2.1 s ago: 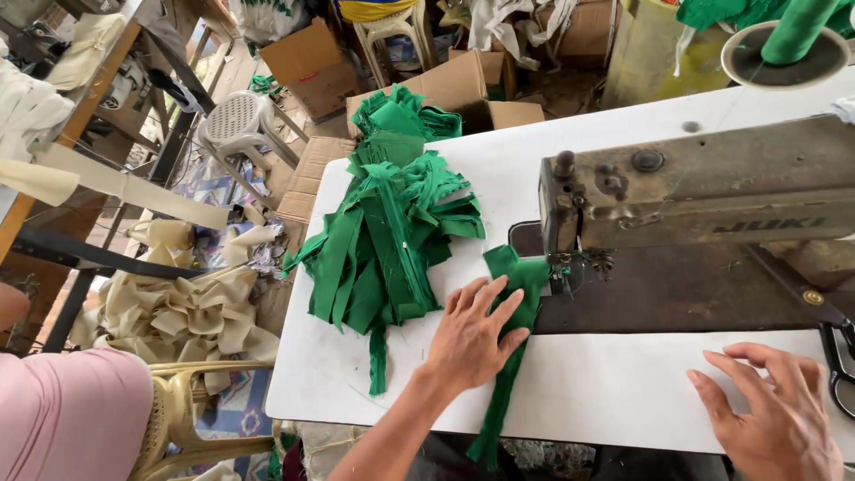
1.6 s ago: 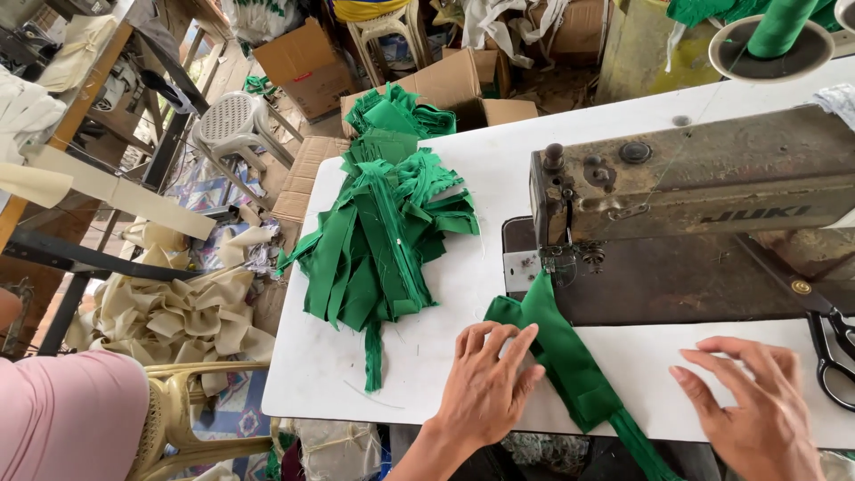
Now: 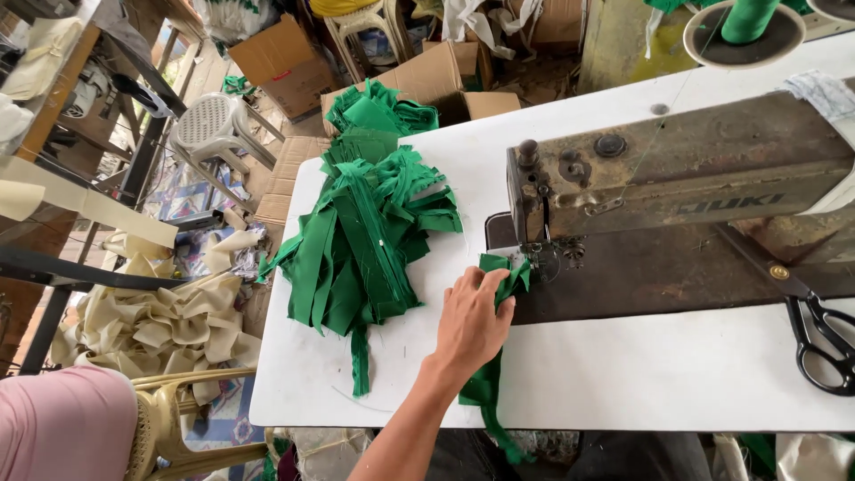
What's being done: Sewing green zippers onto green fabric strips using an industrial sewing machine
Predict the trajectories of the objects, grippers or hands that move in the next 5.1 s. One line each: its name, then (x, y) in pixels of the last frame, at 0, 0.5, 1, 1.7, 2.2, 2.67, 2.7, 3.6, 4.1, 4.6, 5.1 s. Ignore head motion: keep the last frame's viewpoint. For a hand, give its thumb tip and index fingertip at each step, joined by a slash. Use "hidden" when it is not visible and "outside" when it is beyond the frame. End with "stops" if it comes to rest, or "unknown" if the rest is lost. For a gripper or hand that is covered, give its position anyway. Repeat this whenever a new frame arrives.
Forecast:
green zipper with attached fabric strips: (490, 337) (492, 334) (501, 354) (519, 376) (530, 381) (525, 385) (525, 385) (530, 365) (528, 360) (524, 369) (529, 375)
left hand: (511, 302)/(506, 278) (502, 298)/(509, 277) (518, 340)/(486, 303) (498, 353)/(483, 345) (534, 355)/(505, 321) (533, 361)/(508, 362) (533, 361)/(510, 361) (531, 327)/(526, 300) (532, 324)/(521, 293) (514, 311)/(512, 295) (520, 310)/(500, 299)

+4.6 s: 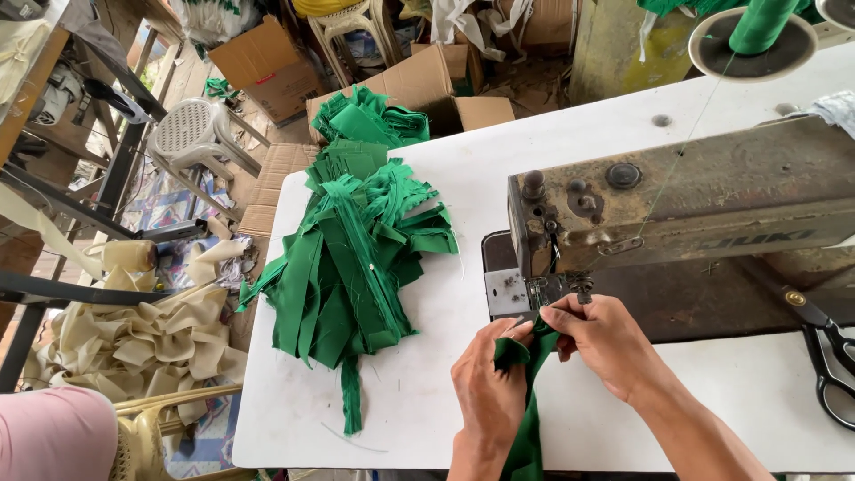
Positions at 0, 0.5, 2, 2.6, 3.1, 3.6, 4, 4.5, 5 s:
green zipper with attached fabric strips: (529, 404) (535, 411) (515, 446) outside outside outside (539, 467) (546, 446) (588, 461)
left hand: (517, 339)/(515, 323) (524, 339)/(502, 328) (500, 399)/(479, 404) (539, 436)/(510, 418) (555, 453)/(532, 444) (527, 425)/(502, 430) (512, 394)/(498, 389) (517, 360)/(503, 353) (557, 377)/(540, 362)
right hand: (543, 310)/(550, 338) (542, 307)/(556, 303) (536, 365)/(573, 363) (555, 435)/(542, 410) (562, 437)/(560, 443) (553, 390)/(536, 362) (562, 306)/(574, 271) (570, 317)/(579, 299) (563, 364)/(560, 371)

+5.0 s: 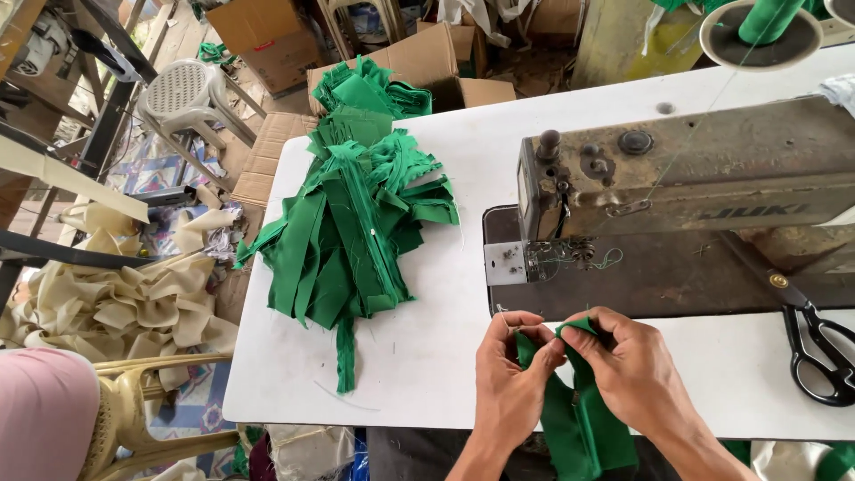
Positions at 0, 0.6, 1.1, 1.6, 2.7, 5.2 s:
green zipper with attached fabric strips: (583, 420) (605, 408) (616, 349) (611, 321) (627, 311) (636, 290)
left hand: (558, 340)/(542, 326) (546, 313)/(545, 320) (540, 307)/(541, 296) (544, 349)/(537, 292) (547, 340)/(540, 291) (559, 329)/(556, 293)
right hand: (563, 330)/(559, 338) (559, 309)/(595, 324) (556, 281)/(567, 276) (556, 332)/(539, 285) (578, 350)/(553, 291) unknown

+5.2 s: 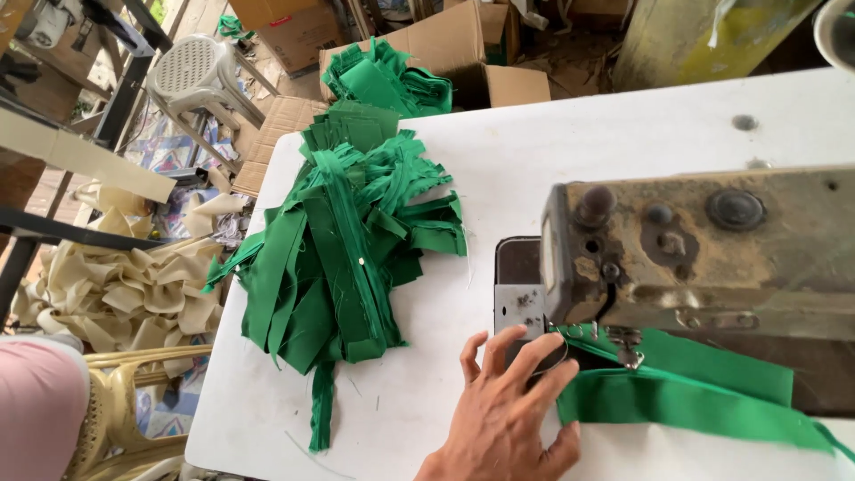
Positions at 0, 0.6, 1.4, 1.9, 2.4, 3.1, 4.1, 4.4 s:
green zipper with attached fabric strips: (684, 387) (674, 391) (660, 395) (664, 396) (643, 406) (600, 406) (570, 430) (582, 436)
left hand: (574, 423)/(574, 369) (538, 401)/(539, 366) (618, 410)/(574, 350) (594, 397)/(565, 341) (584, 397)/(571, 339) (555, 388)/(557, 340) (543, 473)/(556, 420) outside

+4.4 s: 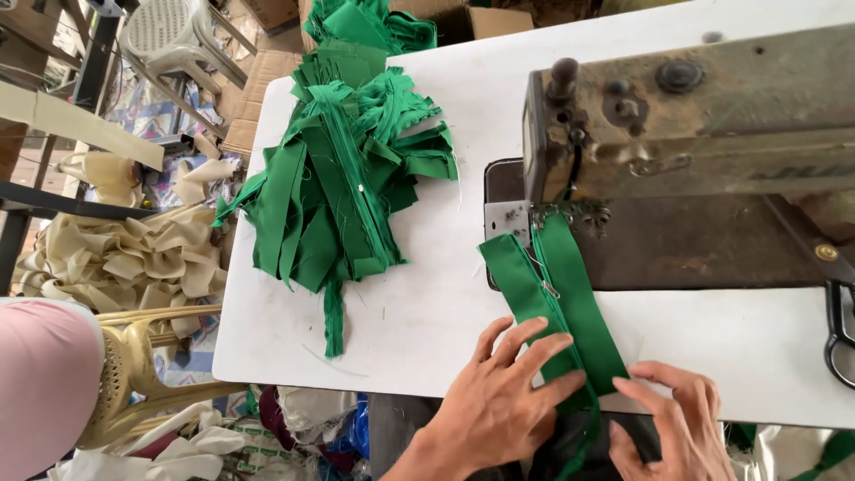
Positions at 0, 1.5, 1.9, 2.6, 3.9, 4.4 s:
green zipper with attached fabric strips: (564, 321) (547, 321) (547, 343) (541, 326) (535, 312) (538, 316)
left hand: (551, 402)/(576, 370) (541, 340)/(560, 353) (566, 404)/(570, 405) (524, 308)/(538, 281) (523, 220)/(517, 220) (520, 267)/(532, 244)
right hand: (619, 420)/(620, 377) (579, 318)/(577, 357) (549, 368)/(550, 346) (561, 384)/(540, 373) stops

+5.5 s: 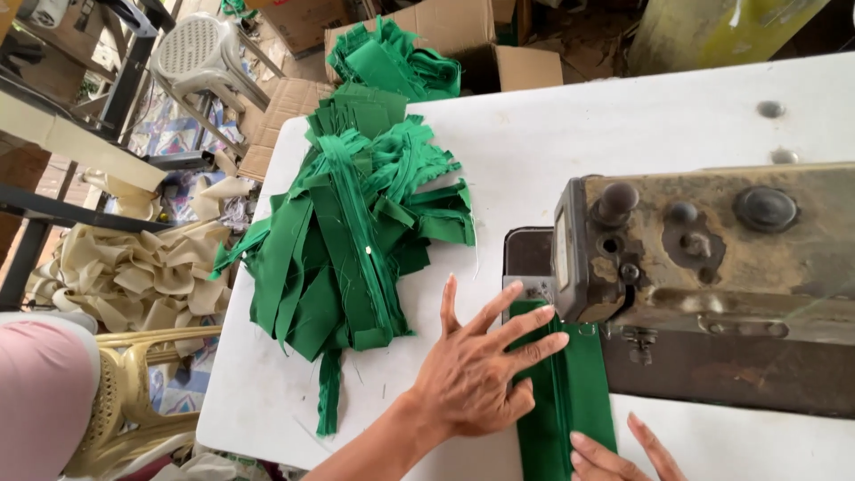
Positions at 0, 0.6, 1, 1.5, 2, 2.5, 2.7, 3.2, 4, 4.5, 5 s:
green zipper with attached fabric strips: (561, 398) (556, 370) (556, 364) (556, 334) (554, 302) (555, 307) (553, 292) (556, 302) (548, 258) (547, 250) (547, 250)
left hand: (530, 378)/(566, 334) (514, 306)/(542, 291) (545, 270)/(544, 272) (547, 249)/(551, 237) (546, 220)/(552, 220) (542, 276)/(547, 286) (542, 252)/(553, 250) (560, 372)/(553, 297) (559, 330)/(557, 252) (558, 326)/(560, 245) (560, 337)/(537, 252)
right hand: outside/(565, 449) (588, 454)/(561, 439) (583, 459)/(557, 433) (591, 417)/(560, 399) (587, 376)/(563, 369) (585, 395)/(562, 377) (588, 377)/(563, 354) (587, 418)/(563, 375) (597, 361)/(569, 312) (605, 348)/(579, 299) (660, 324)/(662, 329)

